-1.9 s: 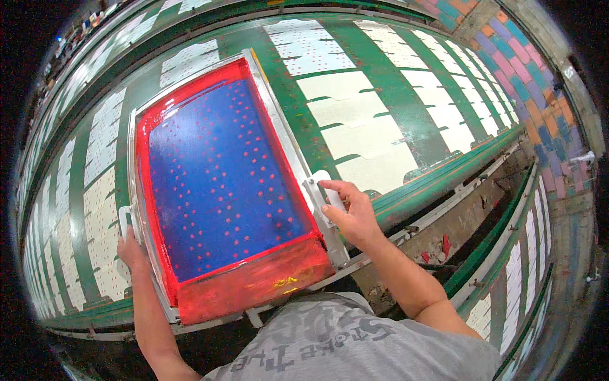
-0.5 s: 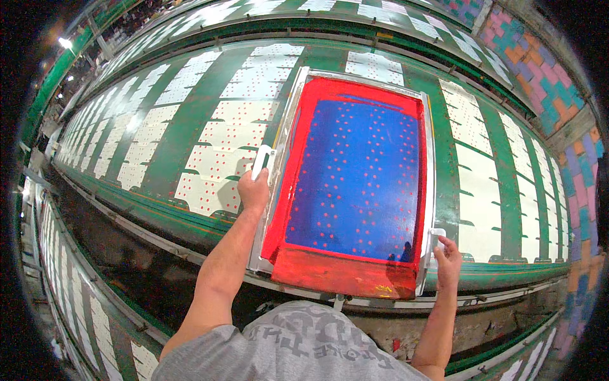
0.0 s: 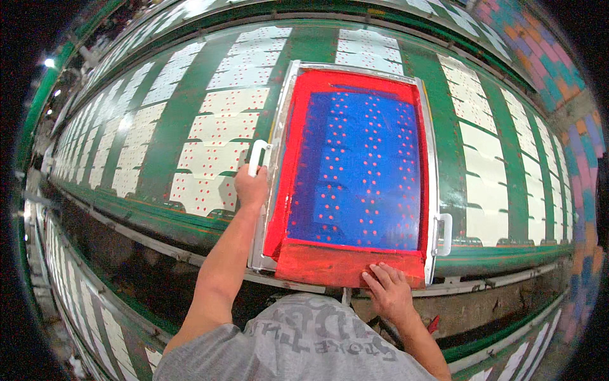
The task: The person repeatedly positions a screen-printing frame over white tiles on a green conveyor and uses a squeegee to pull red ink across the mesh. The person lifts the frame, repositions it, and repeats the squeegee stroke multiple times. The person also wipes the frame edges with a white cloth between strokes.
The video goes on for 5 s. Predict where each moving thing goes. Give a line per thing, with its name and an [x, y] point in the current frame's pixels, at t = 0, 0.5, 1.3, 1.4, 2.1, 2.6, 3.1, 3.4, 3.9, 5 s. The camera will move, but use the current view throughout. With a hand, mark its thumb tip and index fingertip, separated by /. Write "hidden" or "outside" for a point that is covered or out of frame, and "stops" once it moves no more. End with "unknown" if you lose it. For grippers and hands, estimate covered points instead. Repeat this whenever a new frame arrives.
red ink-stained wooden squeegee: [348, 267] [348, 260] [358, 235] [360, 214] [365, 98] [364, 91] [365, 102] [365, 141] [352, 243] [422, 157]
left hand: [264, 168]/[256, 169] [271, 148]/[267, 138] [267, 149]/[267, 137] [267, 151]/[267, 138] [262, 156]/[264, 143] [262, 157]/[263, 144] [260, 156]/[263, 142] [260, 153]/[262, 139] [262, 148]/[257, 143] [258, 170]/[253, 159]
right hand: [372, 291]/[367, 273] [363, 270]/[353, 251] [364, 236]/[355, 219] [366, 214]/[357, 198] [368, 101]/[361, 92] [372, 91]/[361, 84] [369, 102]/[360, 96] [367, 142]/[363, 137] [358, 247]/[354, 239] [417, 152]/[419, 149]

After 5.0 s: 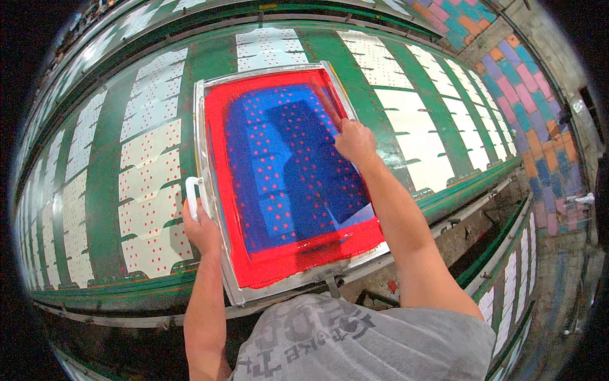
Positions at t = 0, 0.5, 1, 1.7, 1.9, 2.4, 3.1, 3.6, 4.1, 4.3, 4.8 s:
aluminium screen-printing frame with blue and red mesh: [290, 170] [284, 170] [286, 170] [293, 168] [291, 165] [288, 167] [248, 160] [132, 211] [138, 214] stops
red ink-stained wooden squeegee: [349, 135] [336, 128] [305, 131] [318, 253] [322, 260] [320, 263] [289, 261] [154, 287] [161, 301] stops
left hand: [198, 208]/[188, 198] [197, 213]/[187, 202] [197, 211]/[187, 200] [196, 201]/[194, 207] [198, 201]/[199, 209] [196, 202]/[198, 210] [153, 187]/[159, 193] [80, 211]/[83, 213] [89, 232]/[92, 232] [91, 235]/[97, 235] [93, 235]/[99, 239]
right hand: [343, 133]/[344, 129] [329, 124]/[332, 122] [300, 134]/[301, 128] [332, 262]/[312, 250] [338, 272]/[313, 259] [384, 213]/[389, 189] [399, 171]/[400, 149] [223, 220]/[229, 192] [215, 252]/[223, 229] [219, 256]/[228, 231] [203, 277]/[196, 254]

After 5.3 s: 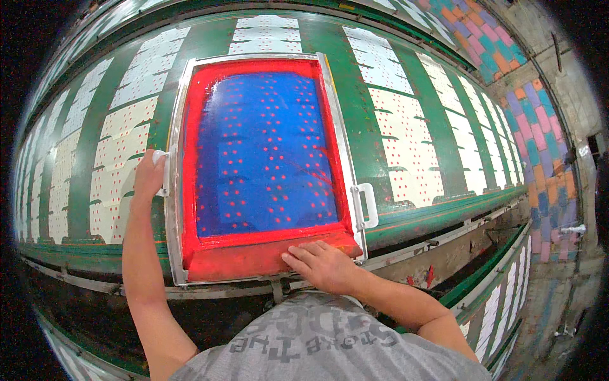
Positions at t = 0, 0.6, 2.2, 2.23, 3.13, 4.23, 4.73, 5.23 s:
aluminium screen-printing frame with blue and red mesh: [265, 158] [262, 156] [263, 161] [262, 162] [259, 149] [360, 133] [407, 139] [443, 140]
red ink-stained wooden squeegee: [274, 259] [304, 148] [276, 199] [277, 213] [278, 270] [356, 251] [399, 245] [434, 226]
left hand: [161, 157]/[155, 155] [164, 160]/[159, 156] [161, 171]/[155, 177] [160, 174]/[155, 180] [144, 172]/[145, 177] [174, 155]/[183, 167] [233, 150]/[244, 161] [329, 140]/[319, 143]
right hand: [300, 274]/[284, 255] [304, 155]/[305, 148] [281, 202]/[267, 192] [282, 221]/[264, 211] [278, 288]/[267, 265] [444, 184]/[439, 166] [466, 186]/[465, 168] [488, 179]/[485, 167]

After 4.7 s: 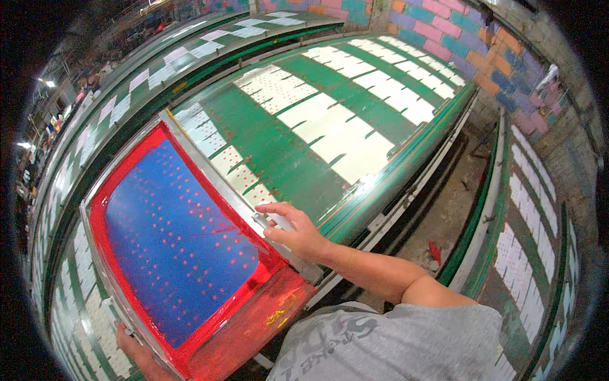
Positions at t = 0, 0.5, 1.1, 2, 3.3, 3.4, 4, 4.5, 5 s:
aluminium screen-printing frame with blue and red mesh: [179, 243] [233, 191] [305, 141] [392, 89] [416, 85] [420, 87] [432, 84] [410, 100] [408, 102]
red ink-stained wooden squeegee: [255, 326] [311, 271] [373, 218] [435, 144] [448, 123] [449, 124] [462, 115] [446, 151] [446, 147]
left hand: [114, 321]/[126, 320] [137, 292]/[147, 287] [188, 233]/[201, 232] [316, 120]/[312, 125] [344, 59]/[331, 64] [353, 65]/[341, 72] [375, 64]/[367, 71] [383, 67]/[379, 76] [387, 66]/[381, 74]
right hand: [267, 232]/[259, 208] [334, 169]/[324, 153] [391, 134]/[382, 123] [436, 89]/[428, 86] [475, 119]/[471, 120] [477, 118]/[473, 122] [485, 108]/[480, 112] [473, 79]/[467, 81] [464, 69]/[461, 70]

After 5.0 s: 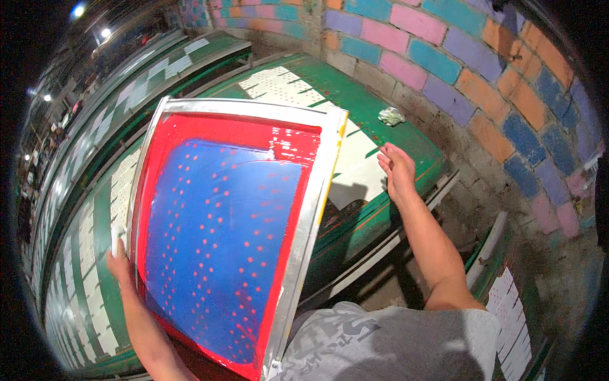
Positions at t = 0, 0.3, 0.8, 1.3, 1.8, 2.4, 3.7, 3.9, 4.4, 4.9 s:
aluminium screen-printing frame with blue and red mesh: [221, 243] [221, 234] [226, 225] [228, 231] [244, 217] [248, 217] [251, 226] [255, 224] [266, 232] [238, 251]
red ink-stained wooden squeegee: [195, 364] hidden hidden hidden hidden hidden hidden hidden [186, 349] [165, 346]
crumpled white cloth: [391, 116] [391, 116] [379, 118] [347, 80] [289, 66] [233, 59] [403, 130] [421, 125] [416, 142] [411, 158]
left hand: [118, 239]/[116, 252] [120, 230]/[120, 243] [110, 232]/[111, 244] [115, 231]/[112, 241] [134, 204]/[131, 215] [142, 198]/[138, 206] [135, 205]/[130, 217] [140, 201]/[133, 210] [160, 192]/[149, 201] [141, 195]/[140, 205]
right hand: [390, 147]/[386, 145] [394, 132]/[397, 126] [378, 121]/[379, 116] [363, 82]/[341, 69] [325, 94]/[304, 91] [311, 100]/[296, 101] [392, 126]/[395, 124] [426, 127]/[426, 124] [411, 175]/[409, 161] [366, 297]/[364, 292]

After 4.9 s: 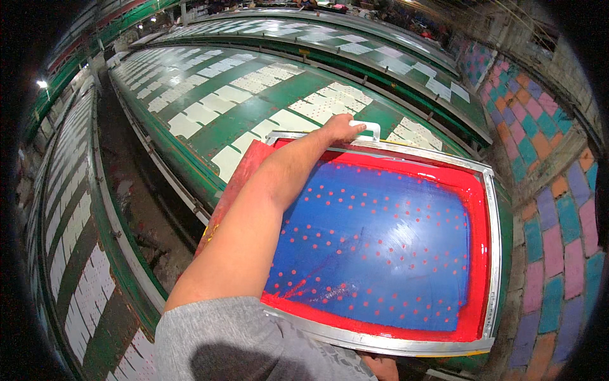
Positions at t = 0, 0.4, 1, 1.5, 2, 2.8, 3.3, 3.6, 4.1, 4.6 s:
aluminium screen-printing frame with blue and red mesh: [366, 243] [340, 241] [300, 204] [248, 173] [226, 156] [202, 94] [201, 98] [201, 107] [200, 109] [204, 112]
red ink-stained wooden squeegee: [231, 195] [219, 184] [192, 162] [166, 142] [155, 130] [150, 128] [165, 135] [167, 144] [165, 150] [168, 152]
left hand: [365, 128]/[351, 128] [351, 135]/[339, 131] [310, 111]/[304, 107] [267, 98]/[261, 98] [248, 84]/[245, 84] [203, 54]/[199, 55] [188, 72]/[183, 75] [185, 87]/[182, 88] [179, 95]/[178, 98] [181, 99]/[180, 101]
right hand: [358, 363]/[359, 360] [315, 349]/[325, 333] [273, 307]/[281, 297] [217, 262]/[227, 256] [194, 235]/[207, 229] [201, 122]/[198, 125] [216, 96]/[222, 101] [221, 104]/[232, 113] [218, 106]/[231, 116] [221, 114]/[236, 121]

